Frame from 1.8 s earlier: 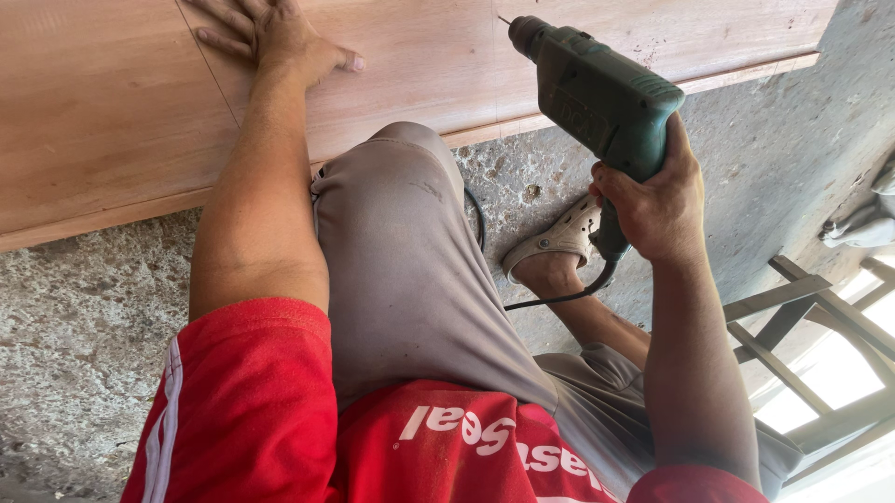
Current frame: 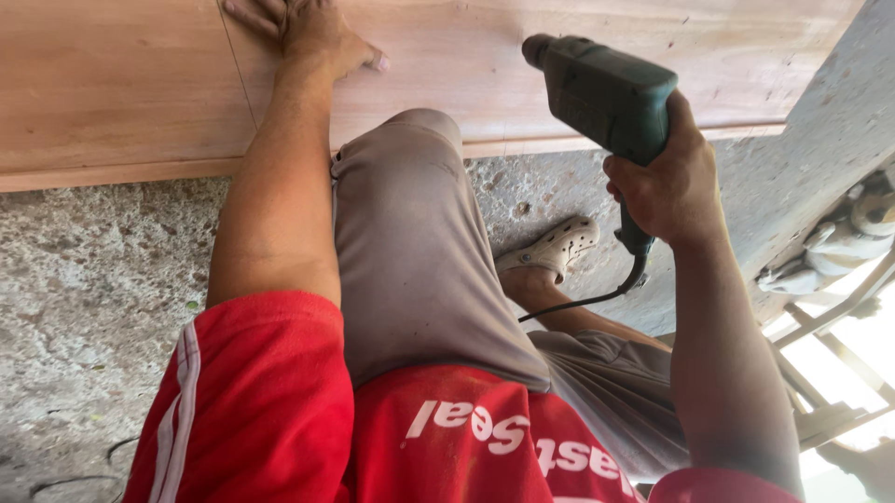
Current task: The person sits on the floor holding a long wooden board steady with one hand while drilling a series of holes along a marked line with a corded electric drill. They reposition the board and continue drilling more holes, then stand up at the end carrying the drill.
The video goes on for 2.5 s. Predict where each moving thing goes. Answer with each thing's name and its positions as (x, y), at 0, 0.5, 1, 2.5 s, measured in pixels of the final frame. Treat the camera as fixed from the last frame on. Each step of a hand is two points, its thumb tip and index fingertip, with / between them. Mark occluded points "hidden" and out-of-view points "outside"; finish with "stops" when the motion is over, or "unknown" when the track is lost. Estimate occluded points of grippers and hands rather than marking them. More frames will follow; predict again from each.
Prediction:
green corded electric drill: (610, 101) (641, 149) (603, 198) (596, 198)
black power cord: (559, 307) (574, 341) (529, 353) (526, 348)
left hand: (382, 65)/outside (380, 60)/outside (382, 61)/outside (392, 58)/(354, 20)
right hand: (617, 163)/(646, 102) (635, 210)/(675, 144) (595, 260)/(626, 210) (585, 259)/(624, 207)

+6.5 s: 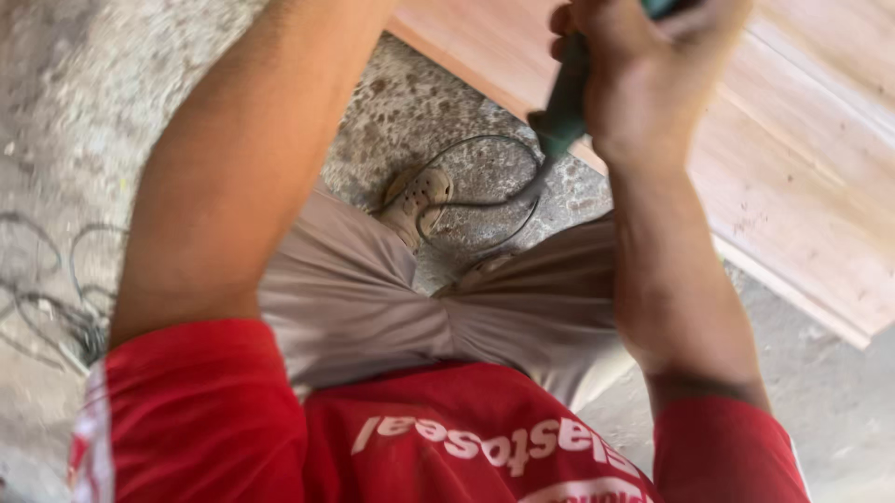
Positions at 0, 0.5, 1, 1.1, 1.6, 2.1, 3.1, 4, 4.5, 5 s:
green corded electric drill: (594, 35) outside (712, 131) (673, 146) outside outside outside outside outside outside
black power cord: (468, 204) (386, 162) (385, 219) (390, 236) (404, 87) (395, 87) (397, 93) (451, 101) (446, 104) (444, 98)
right hand: outside/(601, 1) outside (640, 200)/(647, 198) (610, 209)/(636, 196) outside outside (526, 10)/outside outside outside outside

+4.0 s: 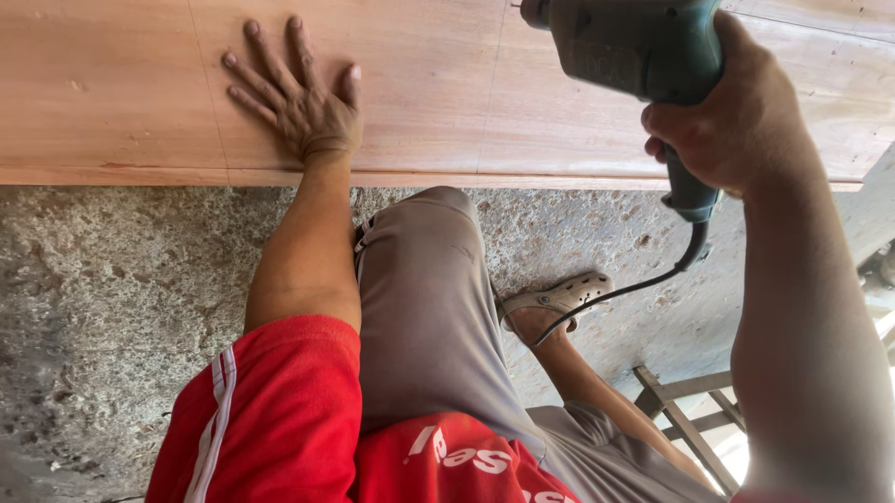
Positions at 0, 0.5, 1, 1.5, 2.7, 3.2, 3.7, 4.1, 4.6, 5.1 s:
green corded electric drill: (643, 49) (652, 30) (637, 29) (635, 29) (612, 27) (637, 38) (655, 156) (613, 172) (603, 167) (604, 166)
black power cord: (594, 300) (589, 304) (586, 301) (588, 300) (577, 295) (581, 305) (561, 359) (537, 359) stops
right hand: (654, 117)/(677, 44) (664, 101)/(688, 38) (657, 101)/(674, 36) (657, 101)/(675, 28) (635, 90)/(659, 7) (652, 111)/(672, 18) (650, 227)/(684, 156) (607, 241)/(628, 185) (600, 236)/(622, 171) (599, 237)/(620, 176)

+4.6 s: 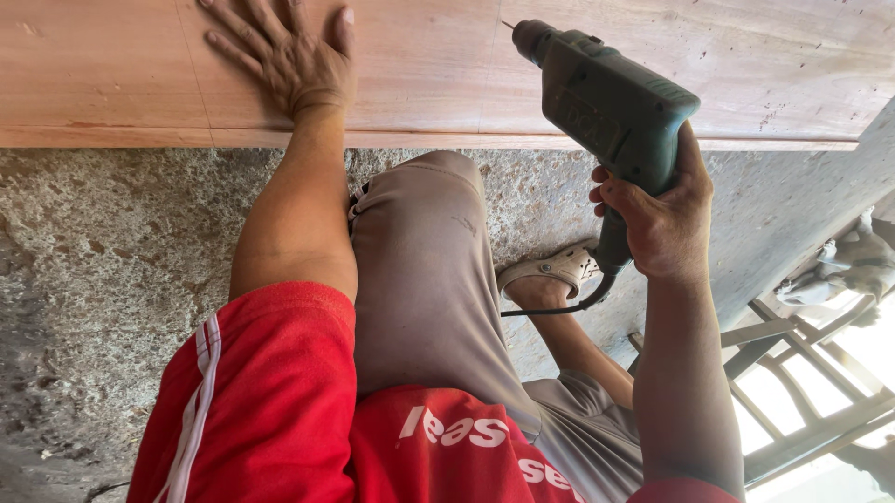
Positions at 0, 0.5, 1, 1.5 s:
green corded electric drill: (615, 112) (616, 111) (624, 87) (611, 75)
black power cord: (543, 312) (545, 312) (569, 307) (578, 299)
right hand: (612, 186)/(635, 116) (610, 187)/(632, 123) (633, 161)/(656, 102) (630, 149)/(652, 78)

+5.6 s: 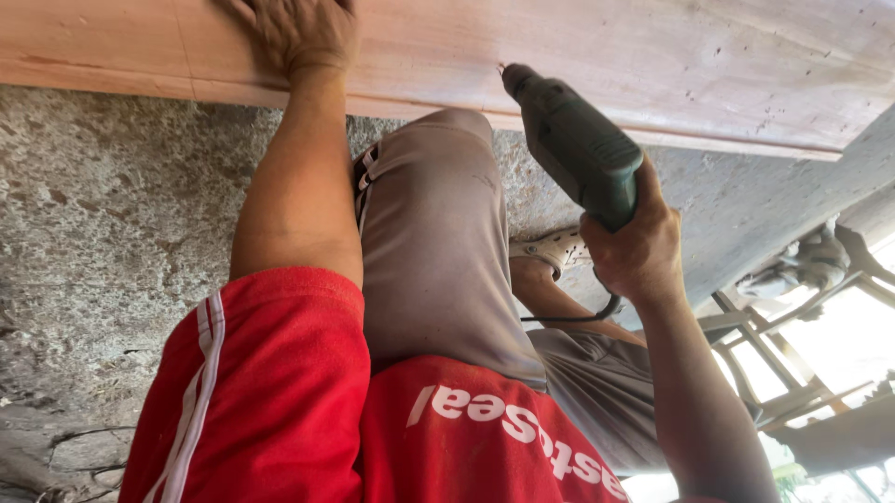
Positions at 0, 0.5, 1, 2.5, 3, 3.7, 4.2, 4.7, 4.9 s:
green corded electric drill: (579, 147) (576, 137) (707, 226) (529, 263) (536, 238) (462, 192) (554, 153) (467, 287) (362, 177)
black power cord: (562, 319) (566, 309) hidden hidden (341, 144) (388, 308) (372, 320) (293, 246) (225, 223)
right hand: (592, 216)/(624, 145) (591, 201)/(622, 121) (703, 305)/(706, 290) (528, 280)/(514, 244) (538, 276)/(541, 191) (503, 246)/(478, 151) (499, 260)/(541, 186) (436, 361)/(480, 313) (343, 276)/(391, 210)

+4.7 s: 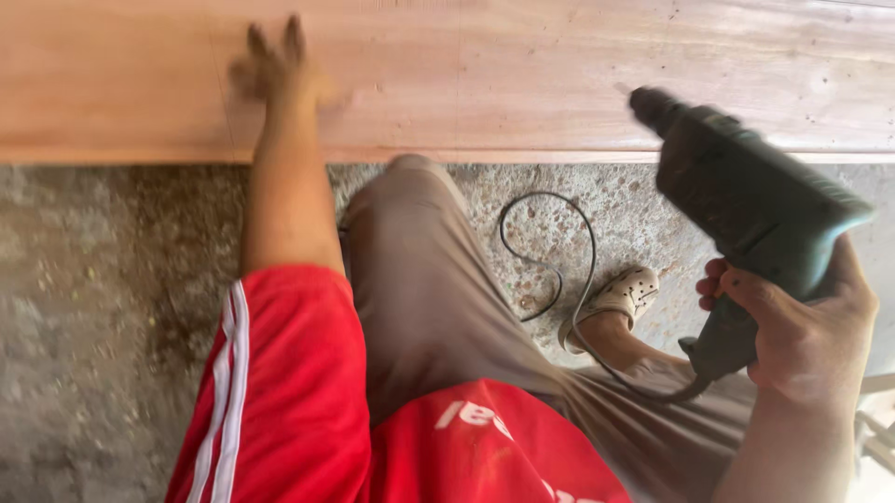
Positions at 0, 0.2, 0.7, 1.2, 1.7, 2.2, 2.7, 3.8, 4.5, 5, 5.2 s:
green corded electric drill: (752, 203) (676, 127) (568, 8) (554, 11) (551, 4) outside outside outside outside stops
black power cord: (582, 217) (553, 193) (543, 145) (530, 145) (535, 156) (546, 132) (553, 133) (552, 123) stops
right hand: (734, 270)/(764, 227) (667, 195)/(695, 147) (573, 70)/(584, 5) (563, 74)/(570, 14) (570, 54)/outside (577, 12)/outside (580, 7)/outside outside outside outside outside

